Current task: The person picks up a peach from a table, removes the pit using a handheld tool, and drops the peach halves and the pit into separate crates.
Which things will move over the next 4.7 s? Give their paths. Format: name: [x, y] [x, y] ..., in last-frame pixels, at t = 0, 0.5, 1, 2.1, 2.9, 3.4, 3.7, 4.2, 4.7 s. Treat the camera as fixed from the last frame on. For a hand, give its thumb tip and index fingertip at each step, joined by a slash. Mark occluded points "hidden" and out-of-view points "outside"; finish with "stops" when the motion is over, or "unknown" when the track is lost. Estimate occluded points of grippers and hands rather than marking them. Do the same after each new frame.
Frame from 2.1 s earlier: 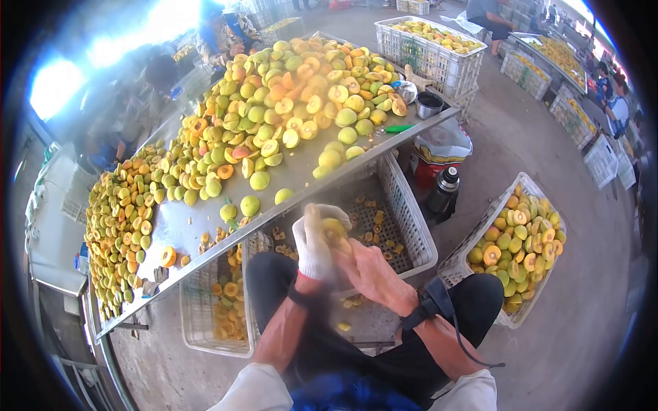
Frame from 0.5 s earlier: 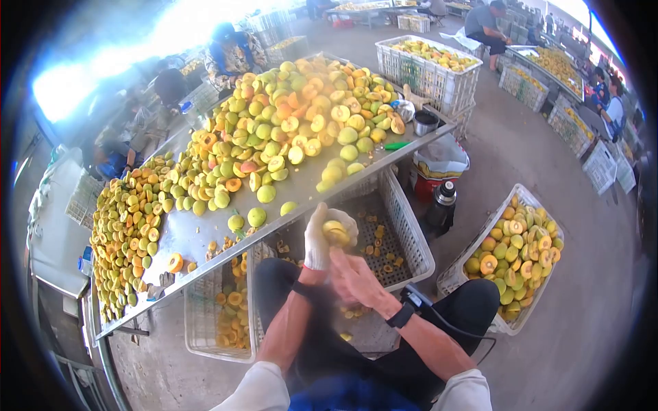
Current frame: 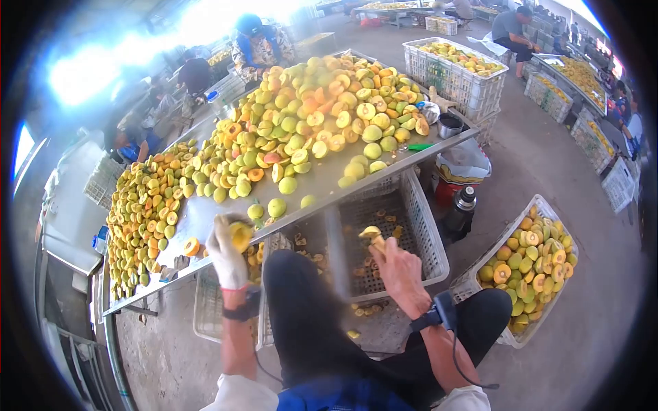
wooden-handled pitting tool: [378, 244] [380, 249] [391, 273] [383, 230] [365, 244] [368, 239] [366, 239] [365, 241] [359, 242]
peach half: [288, 185] [288, 185] [289, 184] [361, 220] [353, 229] [356, 221] [356, 222] [351, 226] [352, 227]
left hand: [231, 219]/[245, 222] [263, 199]/[261, 197] [289, 191]/[283, 183] [349, 205]/[369, 204] [336, 213]/[356, 226] [336, 216]/[355, 204] [331, 211]/[358, 211] [327, 212]/[356, 215] [335, 212]/[361, 216]
right hand: [370, 250]/[387, 254] [375, 255]/[389, 257] [389, 280]/[399, 276] [381, 238]/[392, 237] [362, 252]/[372, 248] [362, 246]/[367, 243] [363, 245]/[370, 245] [360, 247]/[368, 245] [359, 254]/[356, 247]

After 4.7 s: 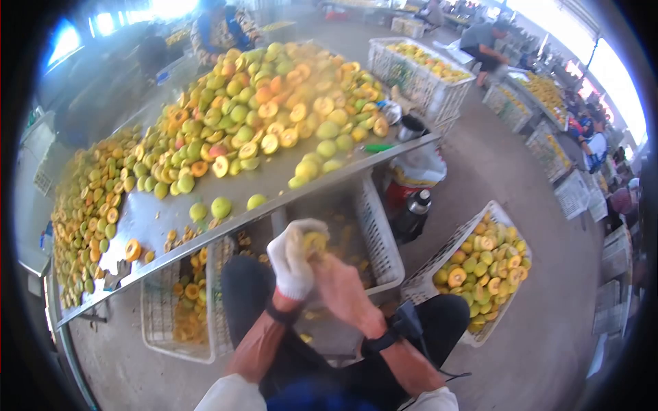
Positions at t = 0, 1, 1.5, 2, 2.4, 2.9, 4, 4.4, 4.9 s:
wooden-handled pitting tool: [318, 255] [325, 260] [328, 263] [327, 280] [324, 266] [323, 261] [331, 241] [309, 259] [328, 250]
peach half: [314, 242] [327, 264] [243, 230] hidden hidden hidden hidden hidden hidden
peach half: [220, 165] [220, 165] [220, 165] [220, 165] [220, 165] [224, 167] [318, 229] [306, 241] [252, 229]
left hand: [295, 227]/[323, 229] [324, 249]/[335, 264] [215, 217]/[243, 208] [166, 257]/[168, 260] [196, 184]/[194, 182] [228, 175]/[220, 164] [299, 204]/[330, 215] [292, 215]/[318, 230] [226, 204]/[261, 210]
right hand: [318, 268]/[314, 260] [318, 284]/[334, 306] [321, 269]/[332, 269] [323, 285]/[337, 291] [319, 272]/[334, 277] [318, 268]/[333, 270] [326, 249]/[338, 251] [303, 261]/[310, 276] [330, 251]/[325, 283]

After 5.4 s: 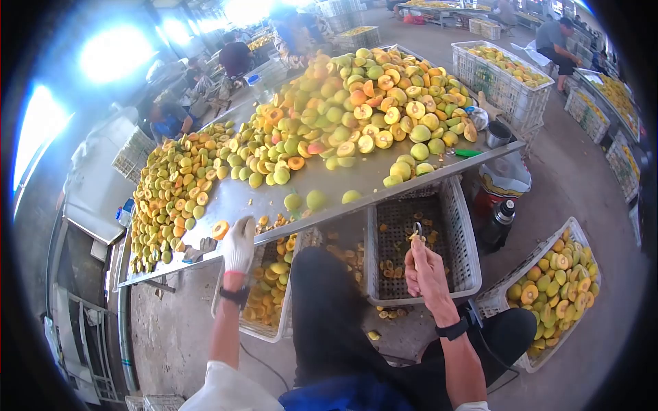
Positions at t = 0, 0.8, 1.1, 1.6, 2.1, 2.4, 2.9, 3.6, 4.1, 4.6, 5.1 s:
wooden-handled pitting tool: [417, 236] [406, 236] [401, 243] [407, 242] [415, 233] [408, 233] [452, 223] [411, 238] [412, 239] [409, 245] [408, 253]
orange peach half: [296, 162] [294, 170] [236, 234] hidden hidden hidden hidden hidden hidden hidden hidden
peach half: hidden hidden hidden hidden [297, 162] [332, 176] [429, 232] [401, 226] [398, 221] [398, 227] [403, 237]
left hand: [250, 223]/[249, 219] [297, 173]/[289, 168] [245, 232]/[234, 229] [271, 188]/[268, 187] [302, 166]/[298, 161] [333, 188]/[336, 172] [413, 236]/[418, 208] [383, 204]/[407, 212] [383, 203]/[405, 212] [381, 209]/[404, 216] [389, 217]/[406, 230]
right hand: [417, 239]/[411, 265] [403, 243]/[401, 264] [399, 249]/[399, 272] [405, 245]/[404, 269] [412, 239]/[410, 260] [400, 240]/[397, 256] [441, 235]/[435, 225] [405, 243]/[417, 245] [405, 246]/[413, 248] [396, 250]/[405, 248] [397, 258]/[403, 259]

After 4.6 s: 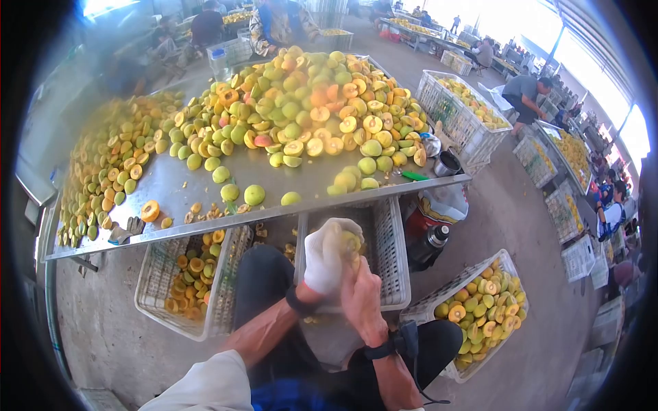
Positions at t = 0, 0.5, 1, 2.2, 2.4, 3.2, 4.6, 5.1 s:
wooden-handled pitting tool: [355, 260] [354, 268] hidden [346, 277] [337, 273] [338, 263] [334, 270] [340, 266]
peach half: [350, 242] [353, 252] [358, 256] hidden hidden hidden hidden hidden
peach half: [254, 195] [254, 195] [254, 195] [254, 195] [254, 195] [295, 214] [338, 254] [328, 230]
left hand: [335, 223]/[356, 232] [342, 232]/[356, 246] [351, 241]/[360, 256] [187, 233]/[185, 229] [222, 206]/[219, 199] [283, 190]/[307, 197] [339, 233]/[352, 254] [319, 215]/[333, 216]
right hand: [343, 264]/[349, 262] [343, 272]/[346, 273] [342, 277]/[346, 286] [343, 284]/[352, 286] [336, 280]/[346, 283] [330, 273]/[336, 267] [335, 272]/[338, 301] [336, 272]/[333, 291]

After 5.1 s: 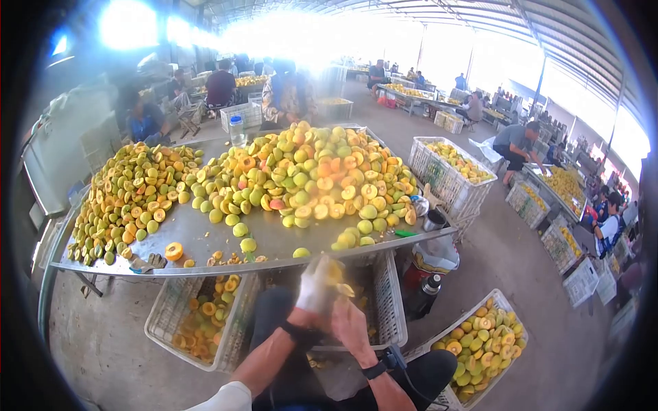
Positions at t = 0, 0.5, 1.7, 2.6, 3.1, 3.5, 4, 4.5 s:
wooden-handled pitting tool: [342, 296] [354, 292] [348, 291] [352, 284] [360, 280] [356, 284] [349, 291] [351, 294]
peach half: [241, 230] [241, 230] [232, 219] [338, 263] [355, 266] [349, 266] [346, 276] [338, 266]
left hand: [326, 258]/[337, 261] [208, 275]/[201, 267] [240, 232]/[235, 228] [331, 250]/[344, 249] [348, 258]/[364, 256] [340, 251]/[355, 258] [341, 258]/[355, 274] [326, 245]/[345, 252]
right hand: [340, 299]/[337, 317] [353, 295]/[345, 315] [347, 293]/[341, 311] [348, 291]/[350, 291] [352, 283]/[359, 286] [345, 283]/[353, 286] [340, 294]/[343, 296] [354, 292]/[343, 314]

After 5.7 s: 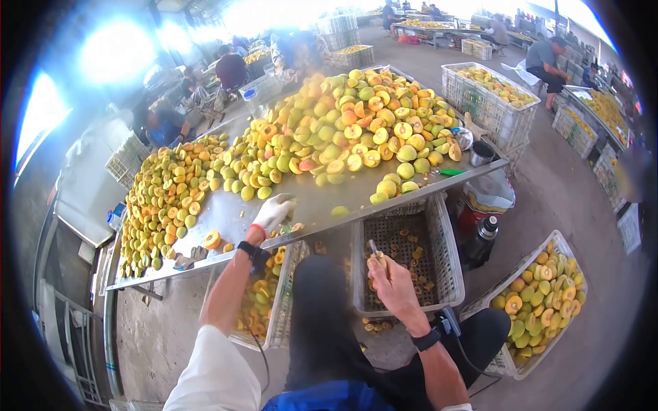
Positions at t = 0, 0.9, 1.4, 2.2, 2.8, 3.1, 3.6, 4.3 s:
wooden-handled pitting tool: [377, 256] [392, 248] [376, 257] [374, 259] [393, 261] [399, 303] [399, 284] [378, 229]
peach half: [287, 211] [377, 235] [367, 237] [370, 235] [256, 263] hidden hidden hidden
peach half: [339, 212] [339, 212] [339, 212] [339, 212] [339, 212] [339, 212] [335, 211] [359, 215]
peach pit: hidden hidden hidden [373, 249] [388, 250] hidden hidden hidden
left hand: [293, 204]/[295, 199] [368, 217]/[393, 224] [356, 218]/[381, 229] [353, 211]/[376, 225] [254, 236]/[253, 234] [324, 213]/[321, 210] [341, 204]/[335, 206] [343, 194]/[363, 202]
right hand: [374, 263]/[373, 271] [384, 254]/[398, 255] [367, 263]/[377, 259] [375, 262]/[376, 290] [389, 264]/[396, 272] [394, 309]/[401, 305] [397, 290]/[406, 290] [373, 237]/[384, 234]

